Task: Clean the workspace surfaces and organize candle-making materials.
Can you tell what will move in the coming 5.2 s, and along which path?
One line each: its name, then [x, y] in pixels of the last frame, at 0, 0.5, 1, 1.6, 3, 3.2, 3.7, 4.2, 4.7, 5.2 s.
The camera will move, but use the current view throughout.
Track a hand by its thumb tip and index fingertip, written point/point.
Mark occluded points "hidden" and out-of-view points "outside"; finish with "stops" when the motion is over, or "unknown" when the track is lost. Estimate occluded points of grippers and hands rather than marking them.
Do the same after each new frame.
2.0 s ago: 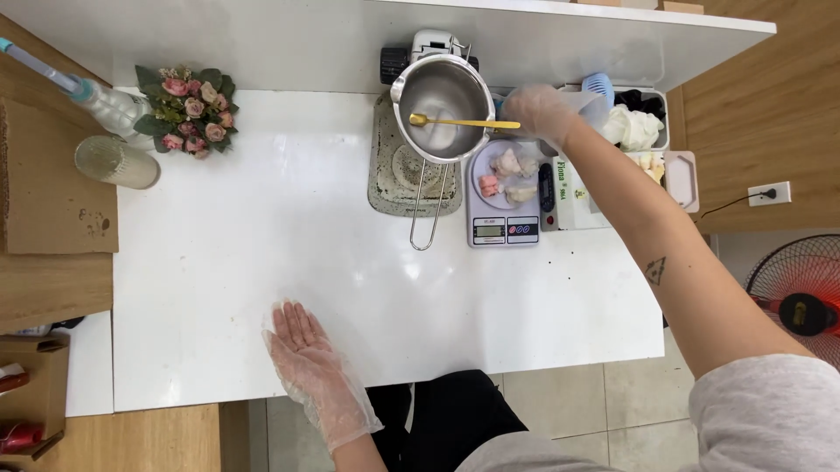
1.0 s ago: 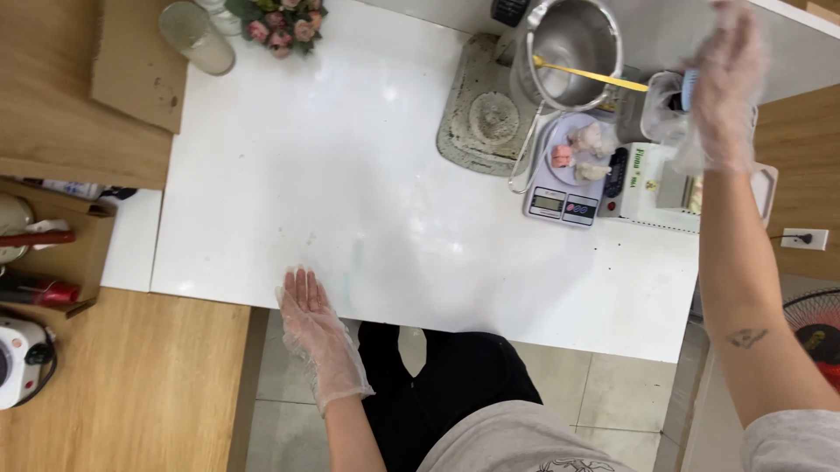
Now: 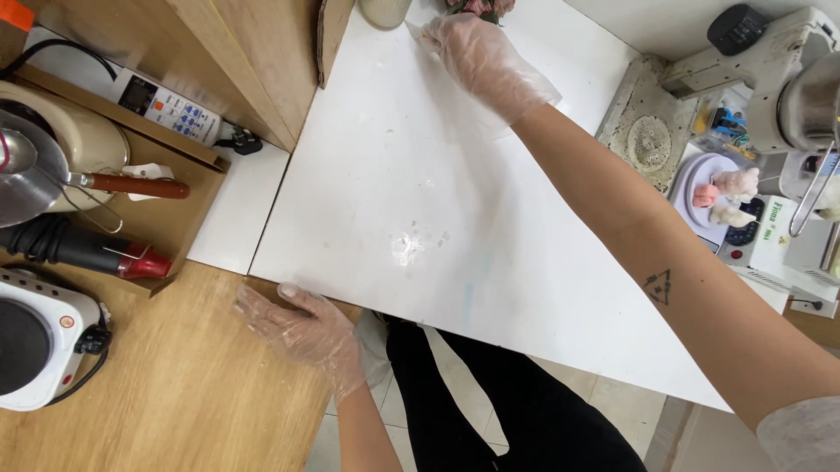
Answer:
yellow-handled craft knife: [423, 35] [373, 109] [372, 149] [371, 200] [356, 231] [371, 230] [348, 237] [292, 237] [329, 240] [229, 325]
left hand: [284, 285]/[242, 289] [280, 281]/[238, 285] [278, 282]/[237, 284] [271, 284]/[235, 280] [262, 294]/[229, 284] [261, 293]/[226, 283] [252, 293]/[223, 281] [250, 292]/[219, 279] [255, 305]/[220, 284] [267, 439]/[322, 370]
right hand: [438, 39]/[443, 32] [427, 78]/[377, 79] [406, 29]/[384, 1] [406, 174]/[365, 183] [377, 193]/[350, 218] [399, 194]/[357, 220] [369, 211]/[348, 219] [295, 209]/[301, 207] [350, 205]/[325, 226] [245, 303]/[237, 301]

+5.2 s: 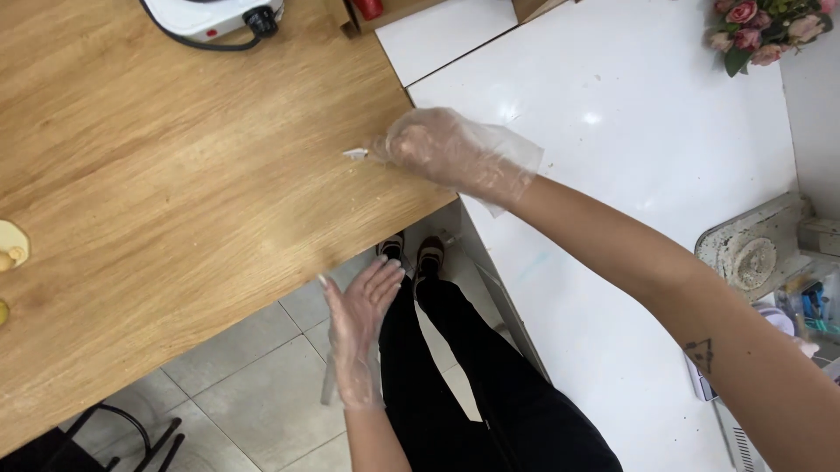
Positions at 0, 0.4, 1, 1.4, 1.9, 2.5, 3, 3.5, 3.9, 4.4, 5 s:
yellow-handled craft knife: [365, 155] [356, 244] [341, 237] [320, 205] [331, 222] [372, 200] [392, 224] [429, 208] [443, 195] [475, 218] [564, 282]
left hand: [315, 277]/[375, 259] [295, 246]/[373, 242] [272, 245]/[367, 236] [263, 248]/[364, 238] [272, 242]/[366, 229] [294, 231]/[384, 218] [339, 209]/[412, 197] [373, 192]/[433, 192] [371, 188]/[441, 191] [391, 188]/[463, 201] [484, 232]/[503, 250]
right hand: [392, 147]/[389, 139] [392, 239]/[362, 228] [389, 203]/[342, 210] [364, 186]/[319, 180] [380, 198]/[329, 194] [428, 187]/[374, 193] [432, 223]/[400, 197] [476, 208]/[443, 186] [473, 209]/[451, 182] [511, 237]/[486, 211] [619, 310]/[577, 272]

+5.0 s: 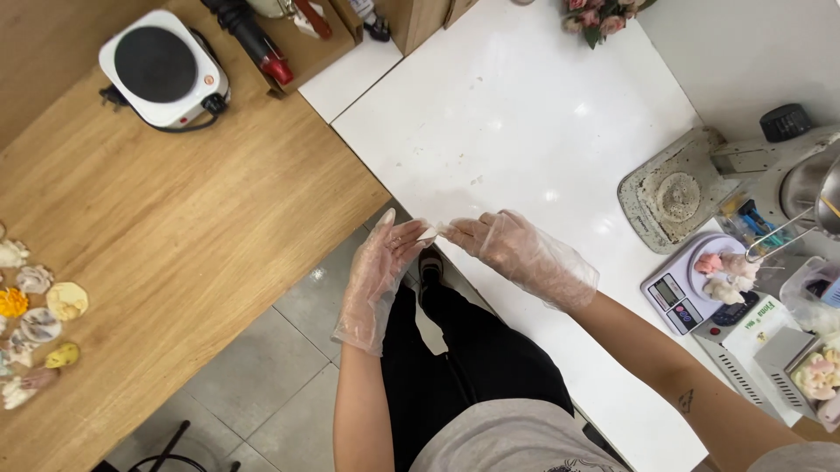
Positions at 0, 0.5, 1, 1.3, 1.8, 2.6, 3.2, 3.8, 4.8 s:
yellow-handled craft knife: [437, 231] [601, 211] outside outside [642, 195] [479, 159] [465, 160] [419, 186] [393, 189]
left hand: [385, 213]/[415, 223] [509, 167]/[523, 193] [834, 27]/[768, 112] [813, 56]/[752, 141] [588, 191]/[605, 226] [411, 186]/[404, 205] [410, 195]/[417, 213] [373, 162]/[414, 196] [346, 165]/[397, 195]
right hand: [486, 239]/[442, 220] [638, 246]/[622, 203] outside outside [660, 209]/[658, 190] [498, 175]/[485, 159] [506, 174]/[475, 153] [434, 210]/[426, 178] [432, 175]/[401, 172]

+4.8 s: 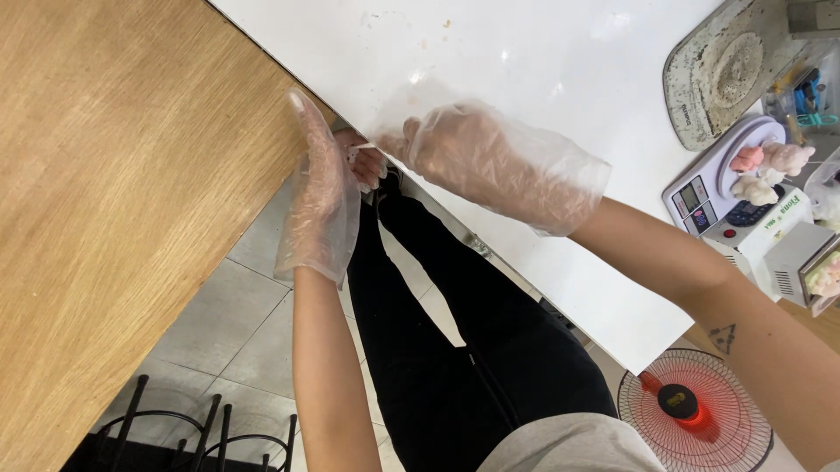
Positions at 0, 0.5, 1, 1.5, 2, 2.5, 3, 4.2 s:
yellow-handled craft knife: [370, 146] [371, 102] [373, 57] [369, 11] [381, 16] [391, 8] [386, 30] [595, 309]
left hand: [290, 101]/[372, 151] [283, 113]/[362, 165] [281, 98]/[364, 158] [295, 98]/[374, 160] [304, 96]/[376, 159] [304, 98]/[375, 161] [312, 90]/[384, 157] [566, 276]/[545, 299]
right hand: [434, 128]/[384, 118] outside [445, 63]/[389, 44] [393, 28]/[440, 29] [406, 25]/[451, 10] [415, 32]/[462, 20] [416, 42]/[413, 30] [602, 331]/[585, 288]

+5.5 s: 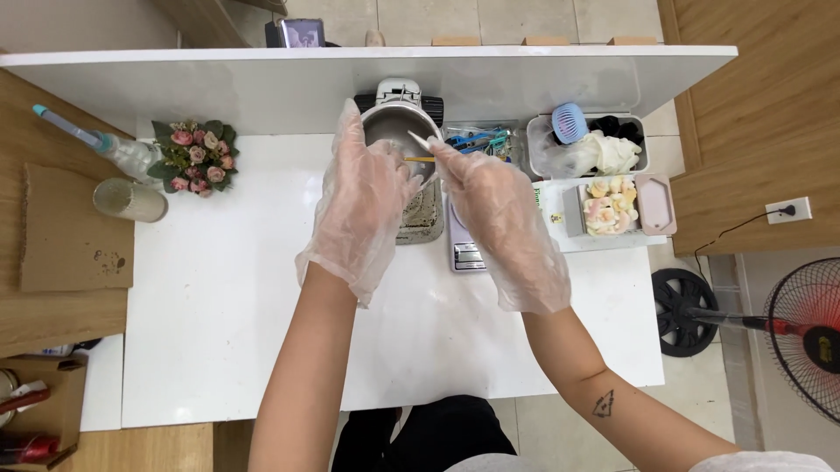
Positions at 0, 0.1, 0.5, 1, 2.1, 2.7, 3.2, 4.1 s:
yellow-handled craft knife: [427, 144] [416, 147] [374, 275] [131, 229] [188, 283] [155, 295] [144, 303] [146, 300]
left hand: [345, 113]/[391, 136] [365, 110]/[405, 129] [290, 253]/[302, 219] [176, 414]/[209, 393] [127, 378]/[188, 374] [118, 390]/[205, 367] stops
right hand: [438, 170]/[429, 144] [440, 173]/[428, 143] [387, 293]/[365, 267] [165, 226]/[133, 222] [224, 267]/[192, 279] [197, 274]/[152, 290] [190, 278]/[142, 296] [177, 284]/[142, 288]

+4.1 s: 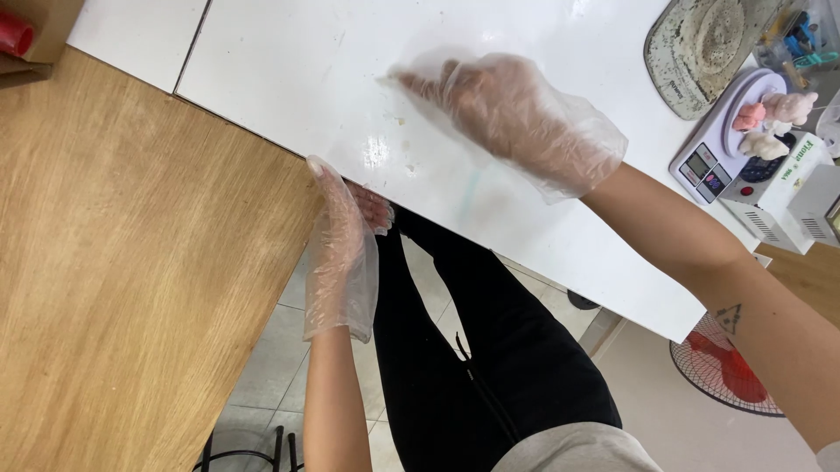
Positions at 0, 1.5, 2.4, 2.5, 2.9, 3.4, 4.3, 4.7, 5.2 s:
yellow-handled craft knife: [394, 79] [438, 87] [406, 137] [406, 119] [362, 174] [394, 121] [375, 176] [405, 128] [411, 130]
right hand: [450, 85]/[406, 59] [512, 100]/[460, 69] [470, 153]/[418, 127] [482, 140]/[420, 113] [424, 185]/[372, 158] [467, 146]/[407, 115] [443, 182]/[392, 162] [463, 145]/[421, 127] [489, 152]/[432, 116]

